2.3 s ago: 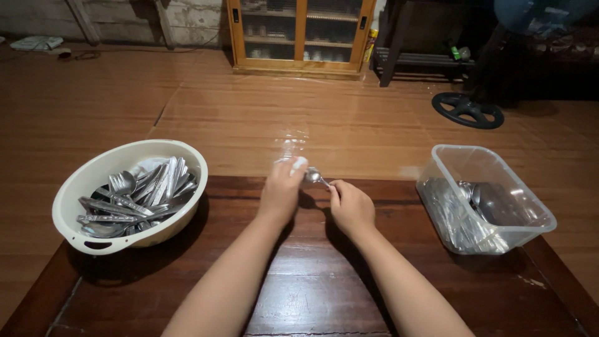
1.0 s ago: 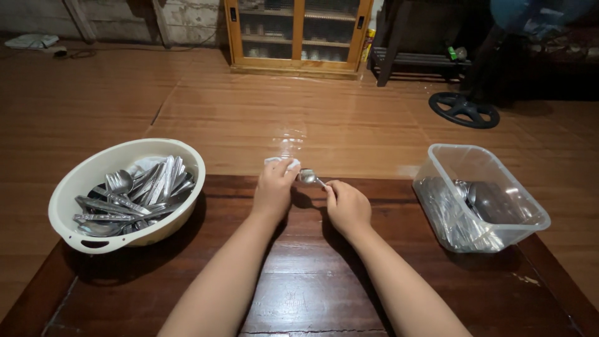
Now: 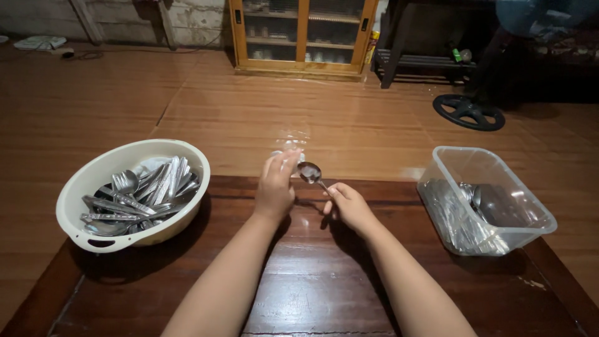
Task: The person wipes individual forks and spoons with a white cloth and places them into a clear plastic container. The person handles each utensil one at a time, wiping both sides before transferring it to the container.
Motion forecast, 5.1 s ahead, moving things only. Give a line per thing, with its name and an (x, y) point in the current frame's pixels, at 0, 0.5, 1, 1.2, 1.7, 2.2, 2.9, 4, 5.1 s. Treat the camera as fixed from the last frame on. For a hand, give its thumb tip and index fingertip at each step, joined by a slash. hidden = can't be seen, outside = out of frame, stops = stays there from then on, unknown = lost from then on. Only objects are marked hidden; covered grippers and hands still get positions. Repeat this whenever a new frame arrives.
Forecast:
metal spoon: (320, 182) (329, 186) (331, 191) (327, 187) (329, 189) (335, 190) (329, 184) (304, 174) (313, 173)
white cloth: (291, 159) (312, 168) (317, 174) (308, 167) (314, 170) (321, 175) (309, 163) (303, 167) (274, 158)
left hand: (286, 174)/(302, 153) (309, 182)/(317, 173) (325, 195)/(327, 186) (310, 185)/(315, 180) (313, 189)/(325, 177) (322, 198)/(334, 181) (322, 183)/(328, 176) (313, 172)/(309, 158) (279, 169)/(282, 157)
right hand: (332, 189)/(324, 193) (337, 190)/(334, 193) (337, 192)/(336, 195) (336, 192)/(335, 196) (334, 193)/(334, 194) (337, 192)/(338, 193) (334, 189)/(334, 188) (327, 184)/(318, 174) (340, 186)/(338, 176)

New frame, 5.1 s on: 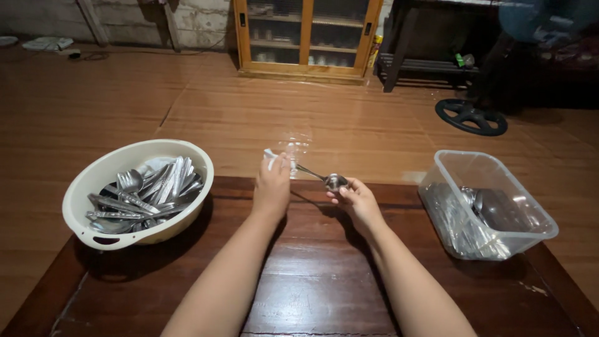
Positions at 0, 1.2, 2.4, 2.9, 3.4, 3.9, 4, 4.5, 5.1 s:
metal spoon: (316, 175) (306, 188) (322, 180) (325, 183) (323, 184) (324, 185) (326, 188) (327, 183) (350, 183)
white cloth: (278, 160) (330, 188) (289, 164) (295, 165) (297, 177) (296, 180) (316, 186) (298, 186) (330, 219)
left hand: (283, 171)/(286, 159) (328, 192)/(340, 180) (296, 179)/(303, 163) (303, 181)/(313, 167) (297, 181)/(307, 164) (298, 183)/(309, 164) (313, 188)/(327, 173) (290, 188)/(301, 178) (325, 220)/(335, 216)
right hand: (342, 188)/(340, 178) (338, 194)/(341, 178) (349, 189)/(352, 176) (350, 189)/(351, 177) (351, 188)/(351, 176) (351, 189)/(350, 177) (344, 191)/(343, 179) (358, 183)/(357, 173) (348, 182)/(335, 180)

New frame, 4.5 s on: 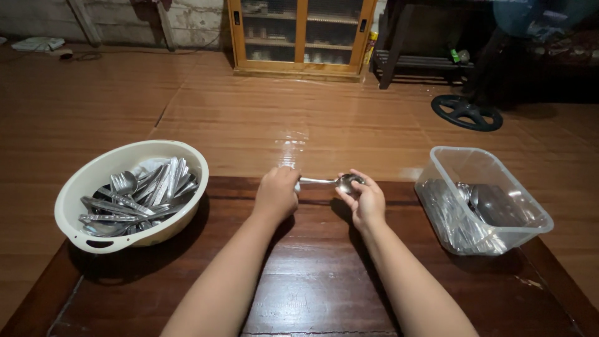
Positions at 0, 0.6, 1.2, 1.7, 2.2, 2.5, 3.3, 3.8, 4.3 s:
metal spoon: (325, 182) (348, 181) (324, 189) (326, 188) (327, 191) (323, 190) (325, 185) (329, 191) (322, 190)
white cloth: (296, 184) (328, 218) (321, 184) (309, 168) (317, 170) (302, 161) (298, 168) (321, 179) (302, 174)
left hand: (288, 187)/(299, 177) (323, 218)/(333, 214) (315, 196)/(327, 184) (310, 180)/(318, 173) (316, 185)/(325, 179) (307, 174)/(313, 166) (292, 170)/(302, 158) (313, 184)/(325, 170) (297, 186)/(309, 169)
right hand: (356, 181)/(355, 171) (346, 180)/(333, 178) (323, 199)/(322, 195) (328, 197)/(325, 197) (329, 197)/(326, 195) (327, 199)/(324, 198) (330, 196)/(327, 193) (332, 194)/(327, 195) (329, 197)/(326, 204)

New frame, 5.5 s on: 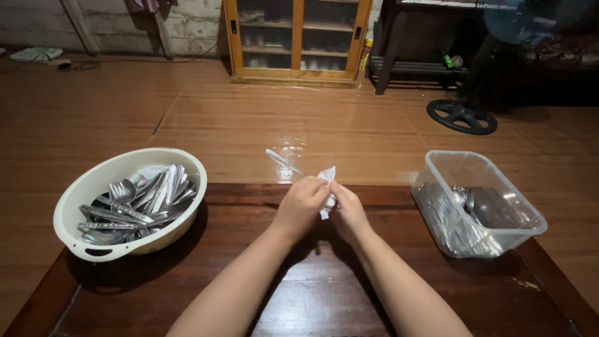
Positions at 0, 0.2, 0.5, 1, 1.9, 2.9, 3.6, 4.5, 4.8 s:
metal spoon: (296, 169) (300, 171) (318, 183) (316, 182) (314, 186) (314, 185) (313, 186) (311, 187) (297, 189)
white cloth: (328, 189) (325, 189) (302, 173) (297, 171) (301, 188) (292, 188) (295, 181) (287, 183) (317, 211)
left hand: (327, 191)/(332, 187) (320, 197)/(329, 178) (301, 182)/(305, 172) (304, 179)/(306, 175) (298, 181)/(303, 178) (288, 177)/(294, 173) (299, 175)/(302, 175) (287, 174)/(288, 169) (323, 191)/(329, 182)
right hand: (332, 182)/(323, 181) (340, 182)/(331, 184) (345, 183)/(338, 184) (340, 184)/(333, 185) (340, 200)/(330, 188) (344, 194)/(334, 187) (336, 202)/(327, 186) (339, 194)/(336, 186) (329, 195)/(327, 186)

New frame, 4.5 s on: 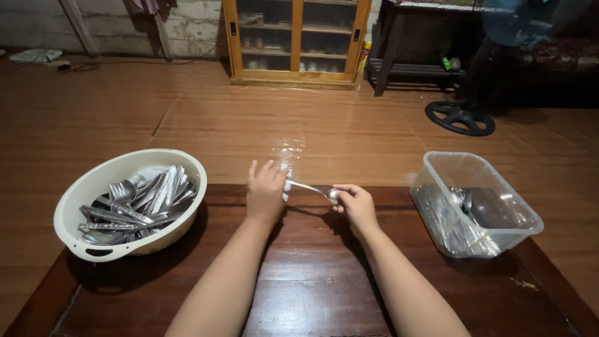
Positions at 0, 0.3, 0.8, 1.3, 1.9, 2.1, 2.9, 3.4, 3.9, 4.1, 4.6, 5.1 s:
metal spoon: (310, 187) (296, 189) (329, 182) (349, 182) (320, 193) (323, 190) (319, 189) (323, 191) (323, 193) (320, 189) (325, 189) (328, 195)
white cloth: (286, 183) (317, 211) (314, 201) (324, 218) (318, 190) (312, 173) (305, 166) (320, 174) (321, 176) (311, 169) (325, 175) (331, 177)
left hand: (286, 175)/(288, 170) (322, 191)/(328, 183) (308, 193)/(307, 193) (321, 215)/(322, 205) (314, 199)/(320, 185) (307, 186)/(315, 170) (305, 178)/(312, 165) (311, 188)/(324, 172) (315, 189)/(324, 174) (308, 183)/(314, 168) (318, 189)/(328, 176) (325, 192)/(339, 178)
right hand: (338, 194)/(335, 186) (329, 195)/(326, 186) (340, 180)/(338, 181) (350, 181)/(339, 181) (325, 199)/(320, 200) (326, 198)/(320, 199) (324, 198)/(319, 196) stops

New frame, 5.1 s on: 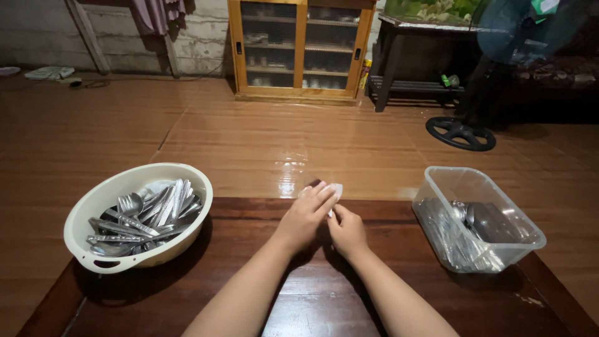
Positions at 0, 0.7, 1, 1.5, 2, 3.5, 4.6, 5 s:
metal spoon: (329, 210) (319, 205) (324, 204) (317, 206) (315, 209) (322, 209) (305, 181) (308, 191)
white cloth: (332, 192) (308, 179) (327, 190) (311, 196) (304, 195) (320, 195) stops
left hand: (327, 207)/(340, 193) (300, 194)/(310, 176) (315, 204)/(332, 192) (298, 179)/(314, 190) (310, 204)/(312, 192) (320, 222)/(329, 198) (321, 210)/(329, 198) (325, 209)/(330, 192)
right hand: (329, 216)/(324, 208) (324, 216)/(319, 210) (328, 215)/(326, 207) (324, 216)/(318, 210) (324, 222)/(320, 213) (324, 217)/(325, 209) (335, 199)/(326, 194) (327, 215)/(321, 205)

